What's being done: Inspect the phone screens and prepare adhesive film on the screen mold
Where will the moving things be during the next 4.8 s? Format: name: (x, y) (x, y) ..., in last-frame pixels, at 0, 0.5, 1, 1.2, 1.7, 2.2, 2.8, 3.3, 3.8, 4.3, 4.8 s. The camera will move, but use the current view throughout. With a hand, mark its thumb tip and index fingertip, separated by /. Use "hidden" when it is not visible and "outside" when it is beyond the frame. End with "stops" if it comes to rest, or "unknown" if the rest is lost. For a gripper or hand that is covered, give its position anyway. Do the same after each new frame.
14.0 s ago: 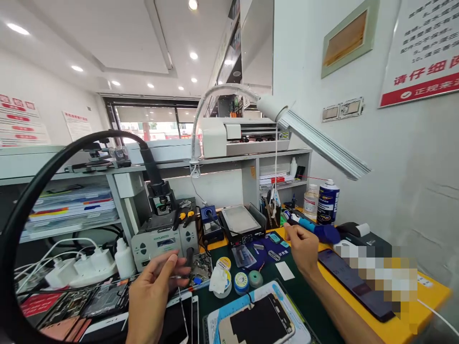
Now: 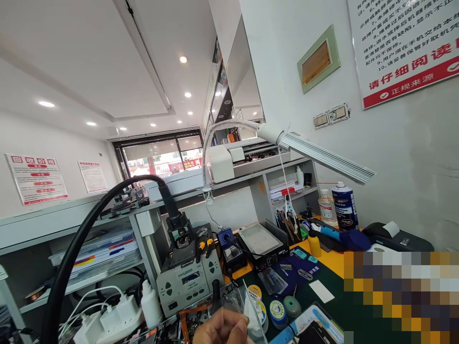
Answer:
black-handled scissors: hidden hidden (357, 287) (352, 288) (312, 266) (316, 277) (321, 283) stops
small clear plastic bag: hidden (215, 312) (217, 304) (228, 311) (232, 305) (229, 306) (293, 245) (272, 278) stops

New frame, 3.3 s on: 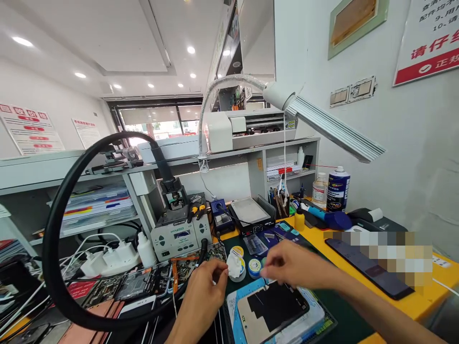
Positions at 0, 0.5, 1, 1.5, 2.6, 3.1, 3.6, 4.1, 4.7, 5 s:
thin phone screen backlight panel: (273, 311) (273, 311) (273, 311) (273, 311) (273, 311) (273, 311) (273, 311) (273, 311) (280, 299) (263, 269)
left hand: (228, 268)/(233, 271) (222, 264)/(226, 272) (226, 266)/(230, 273) (237, 265)/(238, 283) (199, 249)/(208, 257) unknown
right hand: (262, 262)/(272, 270) (244, 277)/(252, 277) (248, 277)/(250, 278) (244, 245)/(251, 252) (220, 202)/(223, 205) (207, 197)/(209, 193) (220, 215)/(220, 214) (273, 247)/(277, 252) (271, 240)/(274, 245) (273, 237)/(275, 243)

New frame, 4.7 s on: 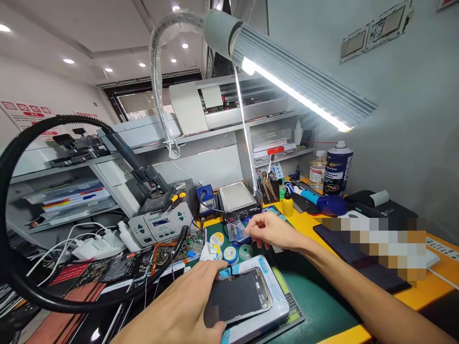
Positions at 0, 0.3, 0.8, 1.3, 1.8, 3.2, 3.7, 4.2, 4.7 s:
thin phone screen backlight panel: (235, 297) (217, 266) (214, 272) (213, 255) (204, 279) (230, 309) (230, 304) (227, 299) (227, 299)
left hand: (214, 323)/(228, 268) (201, 286)/(212, 252) (202, 255)/(222, 285) (172, 243)/(203, 264) (184, 252)/(180, 268) (216, 270)/(204, 283) (212, 263)/(207, 272) (223, 242)/(221, 248) (235, 244)/(234, 255)
right hand: (244, 229)/(248, 235) (242, 228)/(246, 234) (244, 252)/(244, 255) (238, 244)/(237, 250) (242, 253)/(241, 255) (242, 240)/(242, 242) (240, 245)/(241, 248) (241, 247)/(240, 250) (238, 252)/(239, 257)

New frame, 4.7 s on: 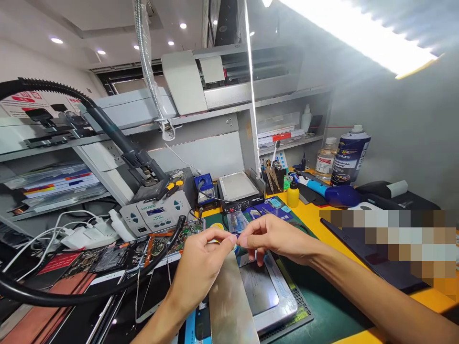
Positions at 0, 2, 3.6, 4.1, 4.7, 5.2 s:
small clear plastic bag: (237, 221) (237, 221) (241, 166) (145, 220) (117, 230) (109, 266)
left hand: (237, 236)/(236, 247) (215, 245)/(217, 254) (170, 221)/(177, 227) (214, 259)/(219, 259) (215, 264)/(219, 264) (201, 246)/(208, 251)
right hand: (241, 245)/(242, 250) (275, 174)/(278, 177) (258, 170)/(259, 169) (152, 219)/(157, 218) (128, 230)/(134, 223) (156, 205)/(161, 204)

